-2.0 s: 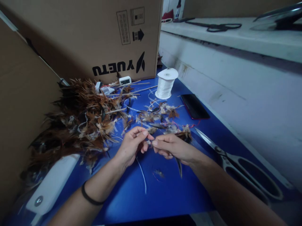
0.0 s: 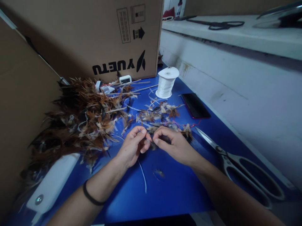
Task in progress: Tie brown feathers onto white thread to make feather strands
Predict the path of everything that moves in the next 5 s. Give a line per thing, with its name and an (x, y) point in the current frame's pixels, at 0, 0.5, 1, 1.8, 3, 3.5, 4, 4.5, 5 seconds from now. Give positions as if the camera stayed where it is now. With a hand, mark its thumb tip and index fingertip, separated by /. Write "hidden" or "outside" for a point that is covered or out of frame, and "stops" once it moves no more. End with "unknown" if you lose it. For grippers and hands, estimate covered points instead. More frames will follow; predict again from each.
left hand: (147, 129)/(146, 132) (149, 130)/(147, 134) (153, 137)/(149, 138) (155, 139)/(153, 140) (155, 138)/(151, 136) (156, 141)/(151, 136) (153, 137)/(150, 135) (154, 141)/(150, 134) (153, 142)/(151, 134)

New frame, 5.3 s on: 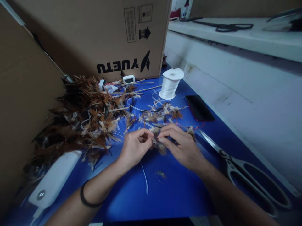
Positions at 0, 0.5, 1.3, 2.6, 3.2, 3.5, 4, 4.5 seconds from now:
brown feather tuft on white thread: (159, 144) (156, 147) (160, 144) (161, 148) (158, 147) (154, 144) (155, 142) (131, 137)
left hand: (154, 139)/(153, 139) (152, 138)/(152, 139) (153, 141)/(156, 141) (157, 138)/(156, 139) (158, 139)/(156, 141) (155, 136)/(155, 139) (156, 136)/(156, 138) (129, 131)/(130, 129)
right hand: (162, 138)/(159, 140) (160, 144)/(155, 145) (161, 138)/(159, 140) (161, 136)/(161, 138) (161, 133)/(160, 135) (172, 128)/(170, 125) (242, 183)/(238, 173) (158, 202)/(145, 178)

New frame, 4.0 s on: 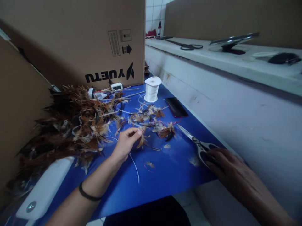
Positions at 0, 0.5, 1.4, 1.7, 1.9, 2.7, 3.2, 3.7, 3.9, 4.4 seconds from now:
brown feather tuft on white thread: (142, 137) (121, 134) (123, 122) (124, 116) (126, 118) (143, 142) (144, 145) (136, 136) (135, 132) (129, 124)
large silver scissors: (197, 142) (197, 142) (197, 142) (197, 142) (197, 142) (197, 143) (180, 142) (158, 129) (159, 129) (152, 140)
loose feather scraps: (146, 116) (146, 116) (146, 116) (142, 107) (139, 105) stops
feather clump with red thread: (166, 132) (166, 132) (164, 123) (147, 107) stops
left hand: (142, 132)/(143, 134) (119, 128)/(120, 128) (122, 118)/(122, 118) (125, 112)/(124, 114) (127, 113)/(124, 114) (141, 135)/(142, 135) (141, 138)/(140, 136) (130, 132)/(129, 131) (129, 132)/(127, 130) (125, 130)/(124, 129)
right hand: (208, 160)/(206, 153) (149, 188)/(137, 171) (156, 142)/(159, 129) (134, 122)/(138, 113) (140, 120)/(138, 112) (209, 158)/(205, 148) (175, 153)/(173, 141) (155, 138)/(156, 126) (157, 140)/(157, 128) (153, 152)/(151, 139)

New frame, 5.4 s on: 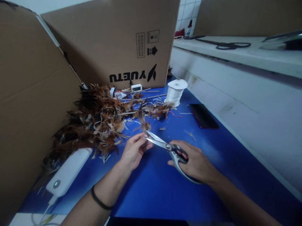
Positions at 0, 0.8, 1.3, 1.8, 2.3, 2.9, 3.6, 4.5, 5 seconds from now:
brown feather tuft on white thread: (144, 125) (140, 112) (147, 106) (149, 110) (157, 112) (158, 112) (157, 114) (152, 112) (150, 133)
large silver scissors: (170, 148) (175, 142) (181, 145) (177, 150) (180, 145) (181, 144) (182, 145) (189, 135) (201, 144)
left hand: (148, 136)/(147, 135) (146, 117)/(145, 118) (155, 112)/(152, 109) (163, 115)/(156, 109) (169, 122)/(163, 120) (167, 122)/(164, 120) (167, 123)/(164, 119) (159, 120)/(156, 119) (158, 140)/(157, 141)
right hand: (171, 161)/(170, 146) (173, 155)/(175, 141) (185, 159)/(176, 147) (195, 164)/(173, 159) (192, 151)/(177, 154) (194, 151)/(178, 151) (192, 152)/(178, 152) (186, 145)/(185, 137) unknown

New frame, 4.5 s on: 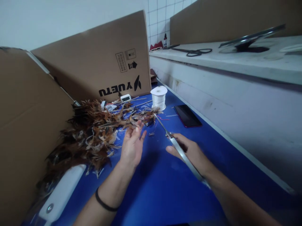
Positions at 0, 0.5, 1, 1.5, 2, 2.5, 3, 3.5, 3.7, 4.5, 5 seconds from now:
brown feather tuft on white thread: (133, 122) (134, 142) (138, 143) (141, 143) (144, 144) (137, 141) (131, 138) (128, 136) (127, 136) (130, 137) (131, 139)
large silver scissors: (171, 137) (174, 143) (180, 151) stops
loose feather scraps: (147, 116) (147, 116) (147, 116) (147, 116) (147, 116) (147, 116) (144, 117) (126, 115) (119, 117) (125, 119) (125, 119)
left hand: (139, 128)/(137, 128) (141, 147)/(141, 148) (141, 152)/(140, 155) (140, 151)/(142, 152) (142, 153)/(143, 155) (135, 148)/(137, 150) (131, 146)/(134, 148) (129, 144)/(132, 146) (128, 144)/(130, 146) (130, 144)/(134, 147) (130, 145)/(134, 148)

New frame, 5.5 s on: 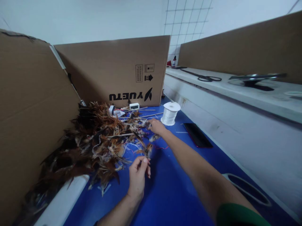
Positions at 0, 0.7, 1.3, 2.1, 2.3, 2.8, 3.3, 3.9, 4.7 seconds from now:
right hand: (148, 125)/(149, 122) (151, 124)/(151, 122) (160, 127)/(159, 127) (157, 131)/(156, 132) (154, 132)/(150, 130) (138, 128)/(138, 129) (153, 136)/(151, 137) (156, 151)/(151, 147) (153, 132)/(152, 134)

